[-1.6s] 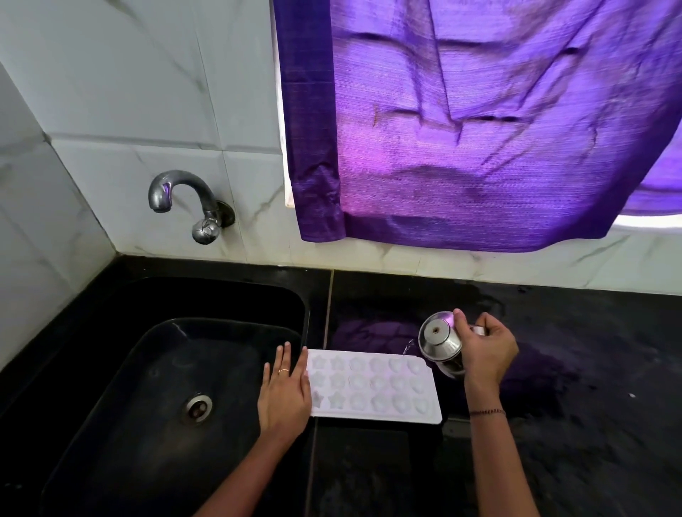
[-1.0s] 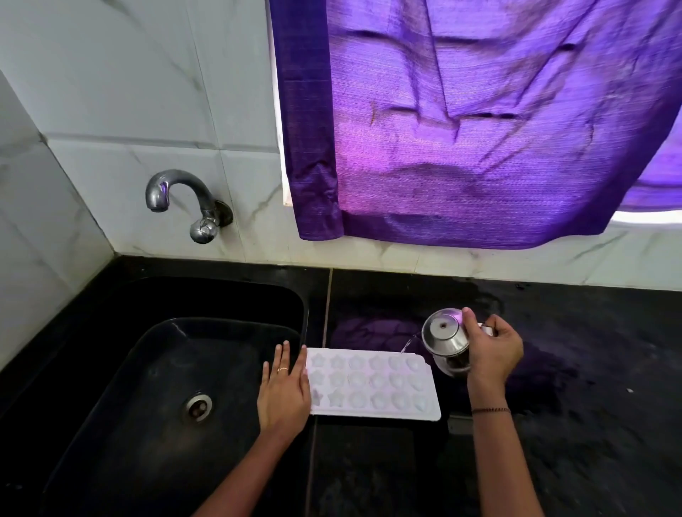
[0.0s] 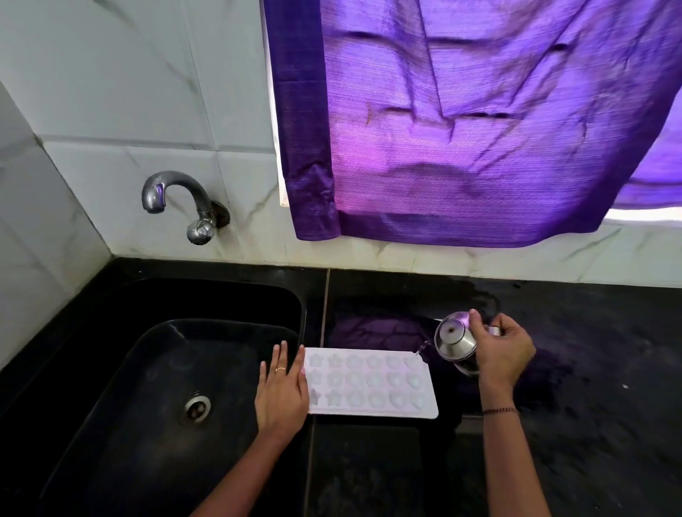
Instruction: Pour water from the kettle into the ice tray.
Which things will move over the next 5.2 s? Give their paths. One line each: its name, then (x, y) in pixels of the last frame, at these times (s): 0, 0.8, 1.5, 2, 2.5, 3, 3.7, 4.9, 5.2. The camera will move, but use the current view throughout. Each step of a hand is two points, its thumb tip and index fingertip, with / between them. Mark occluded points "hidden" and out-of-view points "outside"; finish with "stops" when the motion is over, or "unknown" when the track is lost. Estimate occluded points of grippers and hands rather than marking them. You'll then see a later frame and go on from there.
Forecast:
small steel kettle: (459, 341) (465, 345) (470, 355) (474, 351) (467, 348) (458, 345) (447, 341) (424, 339) (428, 339)
right hand: (474, 311)/(483, 335) (483, 317)/(499, 346) (483, 322)/(503, 353) (491, 320)/(507, 351) (483, 315)/(497, 343) (473, 315)/(484, 333) (470, 309)/(479, 343) (442, 305)/(451, 335) (456, 309)/(467, 343)

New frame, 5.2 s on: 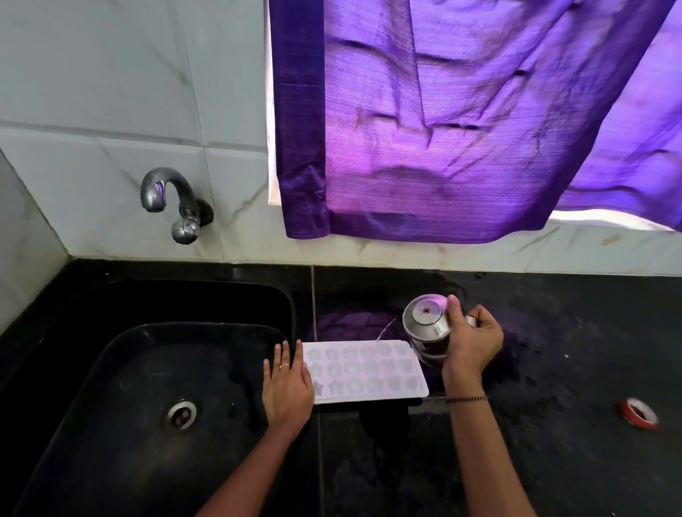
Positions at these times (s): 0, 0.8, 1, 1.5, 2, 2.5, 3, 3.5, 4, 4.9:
small steel kettle: (429, 325) (405, 333) (404, 330) (405, 327) (397, 330) (383, 330) (382, 329) (375, 330) (372, 325) (360, 319)
right hand: (452, 298)/(465, 326) (419, 302)/(433, 332) (417, 300)/(431, 327) (421, 298)/(432, 324) (413, 299)/(426, 328) (392, 299)/(407, 324) (397, 300)/(411, 327) (390, 299)/(408, 328) (383, 297)/(396, 318) (370, 289)/(389, 314)

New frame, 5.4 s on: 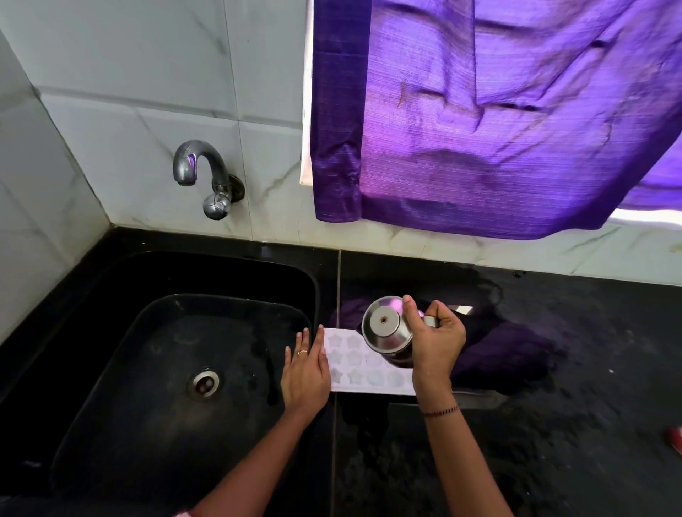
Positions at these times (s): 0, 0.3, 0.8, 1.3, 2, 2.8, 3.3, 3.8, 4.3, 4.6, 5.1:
small steel kettle: (389, 329) (381, 342) (379, 344) (388, 346) (396, 360) (401, 358) (412, 365) (415, 365) (415, 361) (429, 364) (437, 367)
right hand: (405, 298)/(428, 330) (391, 312)/(419, 341) (385, 314)/(411, 339) (405, 315)/(430, 348) (404, 333)/(421, 359) (416, 329)/(436, 360) (429, 336)/(448, 367) (425, 338)/(445, 365) (424, 335)/(444, 361) (447, 336)/(459, 365) (450, 341)/(465, 370)

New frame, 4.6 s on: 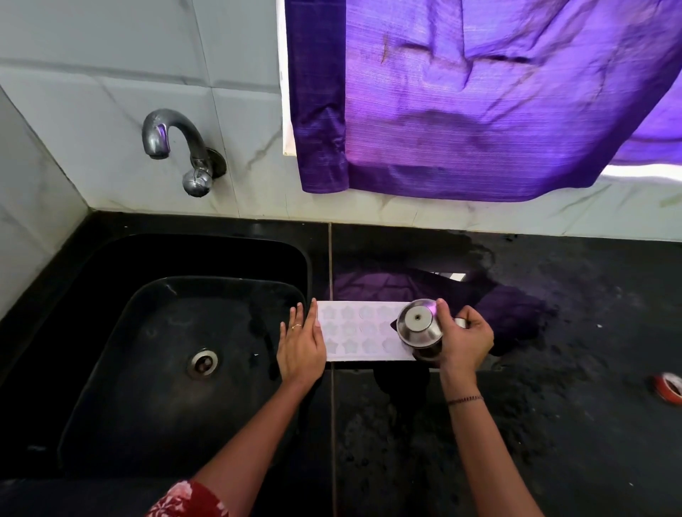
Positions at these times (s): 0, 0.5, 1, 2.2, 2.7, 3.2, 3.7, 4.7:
small steel kettle: (422, 328) (430, 331) (425, 331) (444, 331) (461, 337) (457, 336) (462, 332) (370, 268)
left hand: (313, 321)/(309, 299) (313, 322)/(309, 299) (314, 322)/(309, 299) (314, 323)/(309, 299) (313, 322)/(309, 300) (313, 321)/(309, 300) (315, 322)/(309, 299) (357, 249)/(353, 245)
right hand: (439, 301)/(452, 328) (442, 305)/(458, 331) (435, 305)/(451, 330) (454, 307)/(471, 334) (481, 312)/(497, 343) (468, 316)/(484, 339) (479, 312)/(491, 339) (386, 246)/(391, 241)

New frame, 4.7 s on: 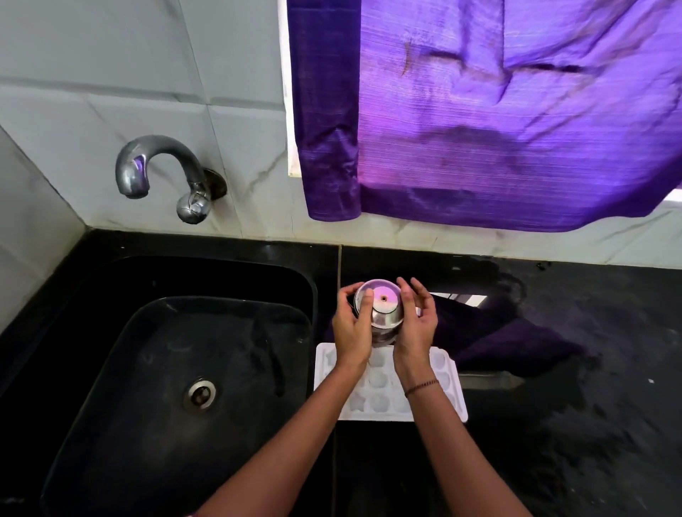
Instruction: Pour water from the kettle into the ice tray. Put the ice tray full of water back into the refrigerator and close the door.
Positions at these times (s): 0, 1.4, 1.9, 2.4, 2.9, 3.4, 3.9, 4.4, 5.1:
white plastic ice tray: (387, 383) (386, 383) (384, 393) (362, 414) (300, 491) outside outside hidden hidden
left hand: (367, 292)/(363, 286) (317, 369)/(311, 348) (310, 381)/(307, 361) (277, 415)/(273, 388) outside/(184, 505) outside outside unknown
right hand: (401, 288)/(407, 281) (454, 375)/(462, 356) (454, 385)/(453, 371) (437, 395)/(434, 379) (371, 427)/(372, 401) outside/(247, 512) outside outside unknown

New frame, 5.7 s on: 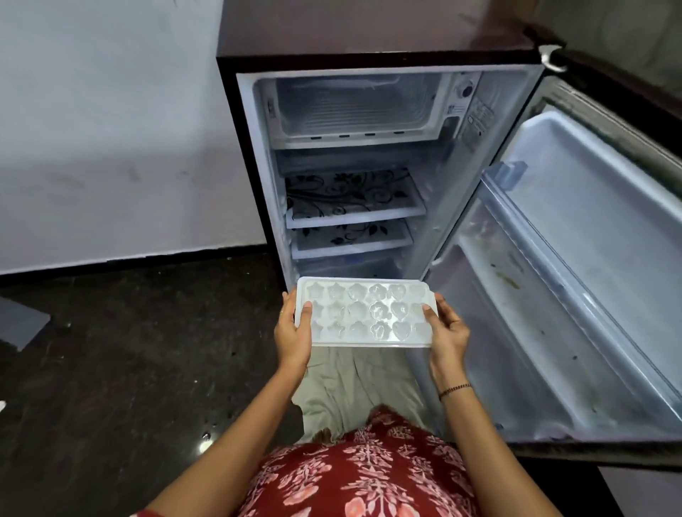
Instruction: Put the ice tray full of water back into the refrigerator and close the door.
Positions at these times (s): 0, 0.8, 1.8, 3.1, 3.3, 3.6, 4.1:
white plastic ice tray: (365, 312) (372, 178) (355, 118) (349, 102) stops
left hand: (307, 303)/(297, 286) (326, 171)/(312, 168) (317, 109)/(301, 108) (340, 107)/(320, 93) (346, 116)/(324, 102) (356, 136)/(330, 127) (374, 203)/(351, 197)
right hand: (423, 309)/(433, 299) (424, 163)/(429, 157) (403, 99)/(408, 98) (367, 109)/(375, 93) (371, 120)/(376, 105) (382, 137)/(384, 125) (416, 205)/(411, 196)

